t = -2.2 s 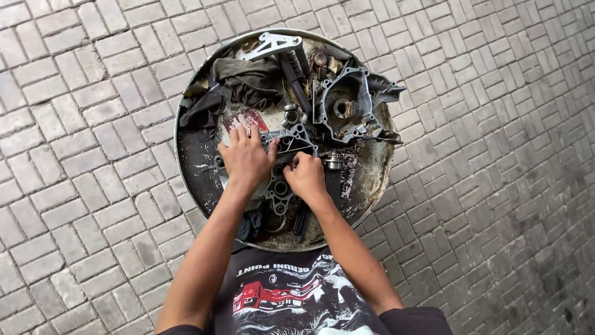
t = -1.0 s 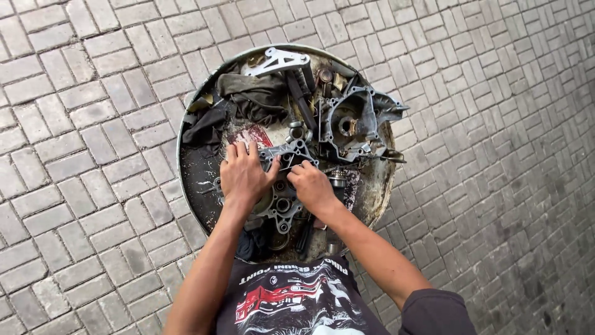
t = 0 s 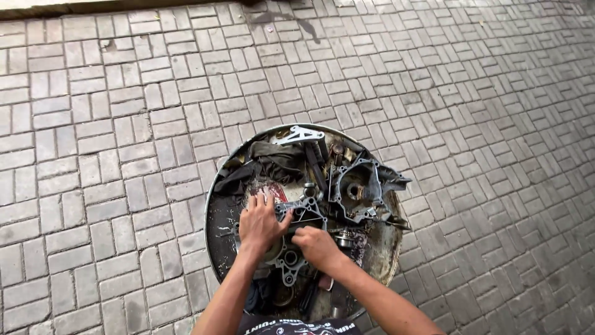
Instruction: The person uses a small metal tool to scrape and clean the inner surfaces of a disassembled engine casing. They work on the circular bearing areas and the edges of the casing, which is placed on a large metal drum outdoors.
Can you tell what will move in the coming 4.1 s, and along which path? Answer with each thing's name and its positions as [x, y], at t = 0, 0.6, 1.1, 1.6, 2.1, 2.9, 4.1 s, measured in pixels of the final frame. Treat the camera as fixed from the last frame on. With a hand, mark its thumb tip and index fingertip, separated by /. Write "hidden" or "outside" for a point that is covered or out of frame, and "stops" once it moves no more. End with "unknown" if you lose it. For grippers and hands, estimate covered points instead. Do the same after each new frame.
right hand: [300, 239]/[299, 246] [310, 232]/[305, 236] [307, 233]/[302, 236] [304, 235]/[304, 238] [302, 229]/[302, 233] [302, 231]/[301, 236] [302, 240]/[301, 247]

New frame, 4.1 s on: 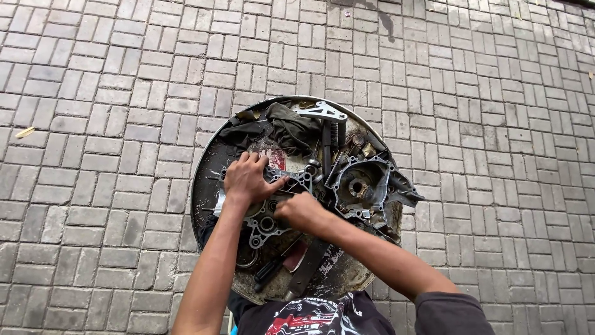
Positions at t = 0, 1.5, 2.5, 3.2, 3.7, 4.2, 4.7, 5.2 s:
right hand: [283, 212]/[279, 218] [280, 206]/[279, 207] [276, 207]/[276, 209] [279, 209]/[278, 212] [297, 204]/[291, 207] [289, 205]/[284, 209] [285, 206]/[279, 211] [288, 204]/[283, 207]

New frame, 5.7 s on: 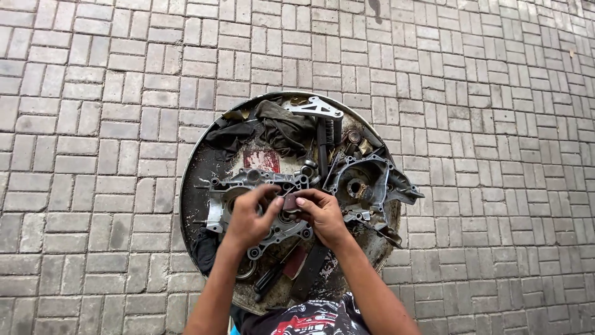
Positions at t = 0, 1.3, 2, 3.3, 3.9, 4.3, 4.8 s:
small folded piece of dark sandpaper: [291, 202] [296, 208] [293, 211] [294, 239] [284, 210] [283, 206] [282, 202]
left hand: [283, 201]/[285, 194] [295, 216]/[297, 212] [290, 210]/[296, 215] [296, 244]/[296, 241] [263, 190]/[260, 196] [264, 172]/[254, 173] [264, 171]/[254, 171]
right hand: [297, 199]/[294, 193] [299, 211]/[301, 203] [293, 221]/[292, 219] [296, 249]/[293, 233] [284, 217]/[283, 214] [275, 212]/[271, 213] [290, 209]/[286, 211]

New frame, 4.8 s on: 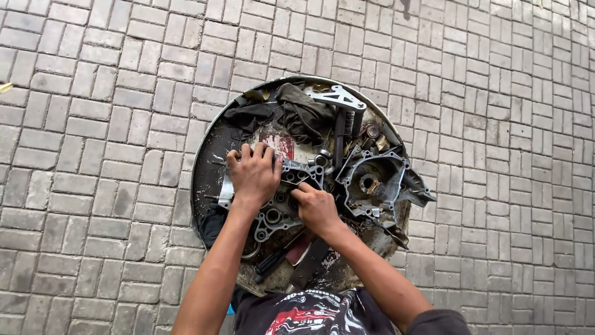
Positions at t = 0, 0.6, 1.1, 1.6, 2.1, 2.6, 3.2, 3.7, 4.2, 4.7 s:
small folded piece of dark sandpaper: [293, 191] [287, 192] [287, 192] [287, 192] [286, 192] hidden hidden [286, 189] [282, 189] [279, 189]
right hand: [300, 199]/[296, 201] [292, 202]/[288, 202] [285, 199]/[280, 197] [287, 199]/[280, 195] [290, 199]/[285, 195] [286, 197]/[280, 192] [285, 198]/[279, 197] [290, 197]/[285, 195] [289, 200]/[282, 201] [287, 202]/[282, 203]

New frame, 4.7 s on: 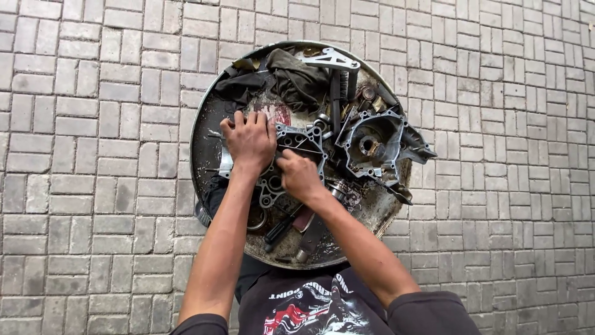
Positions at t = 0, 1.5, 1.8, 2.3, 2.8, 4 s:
small folded piece of dark sandpaper: [278, 158] hidden [283, 160] [298, 176] [291, 169] hidden
left hand: [274, 119]/[262, 123] [271, 115]/[263, 120] [272, 122]/[263, 124] [280, 159]/[273, 127] [284, 158]/[284, 136] [289, 167]/[292, 143]
right hand: [287, 170]/[283, 172] [279, 157]/[276, 158] [287, 166]/[285, 163] [305, 181]/[297, 176] [302, 174]/[297, 176] [307, 179]/[298, 186]

